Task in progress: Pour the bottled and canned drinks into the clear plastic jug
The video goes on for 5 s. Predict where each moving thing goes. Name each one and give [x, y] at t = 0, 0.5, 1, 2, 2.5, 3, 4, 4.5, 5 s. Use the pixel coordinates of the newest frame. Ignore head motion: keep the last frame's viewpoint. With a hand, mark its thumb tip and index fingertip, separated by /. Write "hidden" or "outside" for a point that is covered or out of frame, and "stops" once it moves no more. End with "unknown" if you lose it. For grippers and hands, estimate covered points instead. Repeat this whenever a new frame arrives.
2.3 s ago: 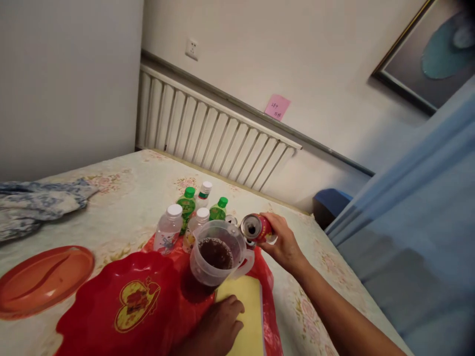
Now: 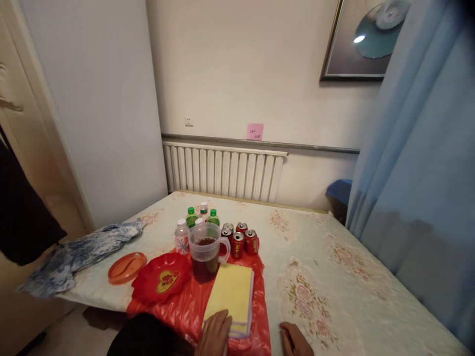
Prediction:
left hand: [232, 345]/[231, 320] [221, 336]/[230, 321] [220, 338]/[231, 320] [240, 287]/[241, 305] [234, 276]/[237, 300] [234, 277]/[238, 301] [234, 279]/[240, 297] [234, 279]/[240, 298] [243, 287]/[241, 299]

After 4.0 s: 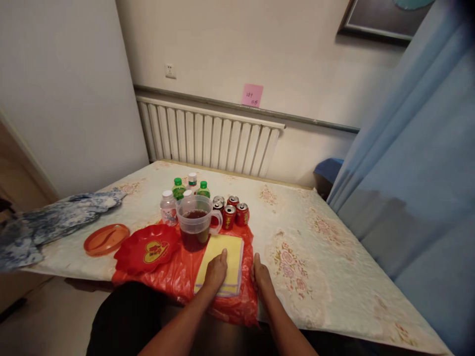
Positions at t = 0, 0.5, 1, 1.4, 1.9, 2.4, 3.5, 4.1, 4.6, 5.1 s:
red drink can: [242, 214] [242, 214] [242, 214] [242, 214] [242, 214] [242, 214] [243, 239] [229, 247] [229, 252] [225, 251]
left hand: [224, 249]/[229, 264] [224, 249]/[229, 265] [233, 255]/[230, 266] [229, 264]/[233, 265] [218, 260]/[225, 262] [216, 258]/[224, 260] [219, 254]/[228, 242] [215, 253]/[227, 241] [219, 259]/[229, 244] [214, 255]/[227, 246]

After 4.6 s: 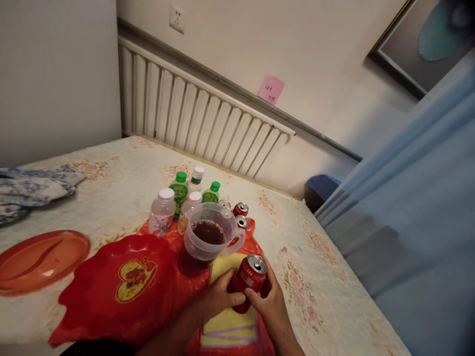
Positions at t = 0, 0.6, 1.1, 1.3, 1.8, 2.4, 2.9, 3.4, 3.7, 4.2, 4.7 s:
red drink can: [248, 282] [247, 283] [246, 284] [245, 285] [245, 286] [242, 296] [244, 305] [244, 307] [246, 312] [244, 307] [236, 271]
clear plastic jug: [206, 239] [206, 239] [206, 239] [206, 239] [206, 239] [206, 239] [204, 241] [200, 240] [209, 235] [275, 230] [321, 292]
left hand: [245, 300]/[249, 272] [244, 298]/[250, 277] [243, 308]/[250, 277] [242, 308]/[249, 276] [241, 313]/[249, 277] [236, 327]/[247, 283] [229, 348]/[244, 297] [228, 355]/[239, 304] outside/[237, 314] [229, 350]/[240, 301] [230, 300]/[237, 262]
right hand: [247, 287]/[259, 255] [248, 290]/[258, 255] [247, 294]/[258, 257] [246, 296]/[257, 258] [246, 297]/[256, 258] [261, 266]/[258, 247] [245, 227]/[231, 248] [236, 225]/[237, 246] [244, 219]/[246, 239] [322, 207]/[336, 222] [369, 254]/[382, 283]

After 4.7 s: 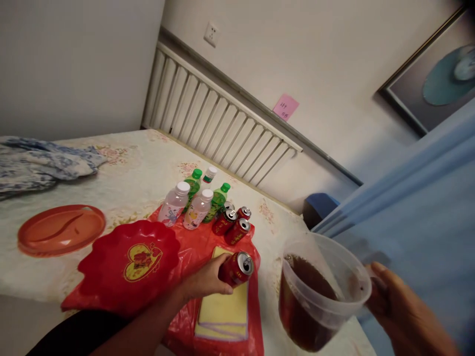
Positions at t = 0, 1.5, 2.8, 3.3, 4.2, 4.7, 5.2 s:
clear plastic jug: [318, 293] [291, 295] [290, 296] [290, 296] [288, 296] [285, 296] [282, 284]
right hand: [363, 265]/[372, 292] [325, 263]/[341, 295] [322, 263]/[339, 293] [322, 262]/[339, 293] [320, 263]/[338, 294] [317, 266]/[332, 297] [320, 263]/[330, 292]

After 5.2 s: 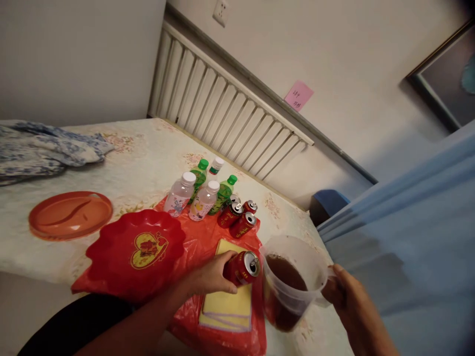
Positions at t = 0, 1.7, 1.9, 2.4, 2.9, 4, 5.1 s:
red drink can: [242, 268] [243, 298] [246, 285] [253, 274] [262, 274] [284, 238] [278, 236]
clear plastic jug: [290, 282] [220, 227] stops
left hand: [235, 294]/[243, 259] [232, 341]/[245, 292] [235, 319]/[246, 277] [248, 301]/[252, 263] [244, 293]/[244, 257] [241, 274]/[242, 268] [240, 277]/[241, 270]
right hand: [331, 263]/[340, 293] [266, 230]/[257, 229] [265, 257]/[263, 253] [244, 296]/[252, 268] [252, 291]/[257, 268] [279, 241]/[283, 240] [268, 242]/[274, 238]

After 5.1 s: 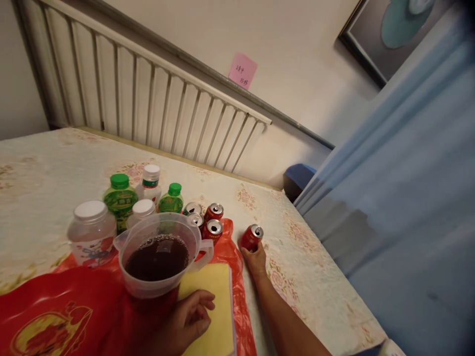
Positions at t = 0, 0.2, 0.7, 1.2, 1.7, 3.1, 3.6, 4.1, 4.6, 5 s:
red drink can: [212, 232] [212, 232] [212, 232] [212, 232] [212, 232] [213, 234] [233, 254] [214, 314] [193, 344] outside
left hand: [208, 320]/[213, 301] [207, 319]/[212, 301] [207, 319]/[213, 301] [207, 319]/[213, 301] [207, 319]/[213, 301] [206, 332]/[216, 309] [208, 319]/[208, 278] [214, 349]/[220, 285] outside/[208, 308] outside/[203, 323]
right hand: [244, 246]/[250, 238] [244, 247]/[250, 238] [243, 247]/[249, 239] [243, 247]/[249, 239] [243, 247]/[249, 239] [206, 241]/[215, 228] [232, 259]/[240, 244] [213, 334]/[220, 288] outside/[211, 303] [221, 254]/[213, 248]

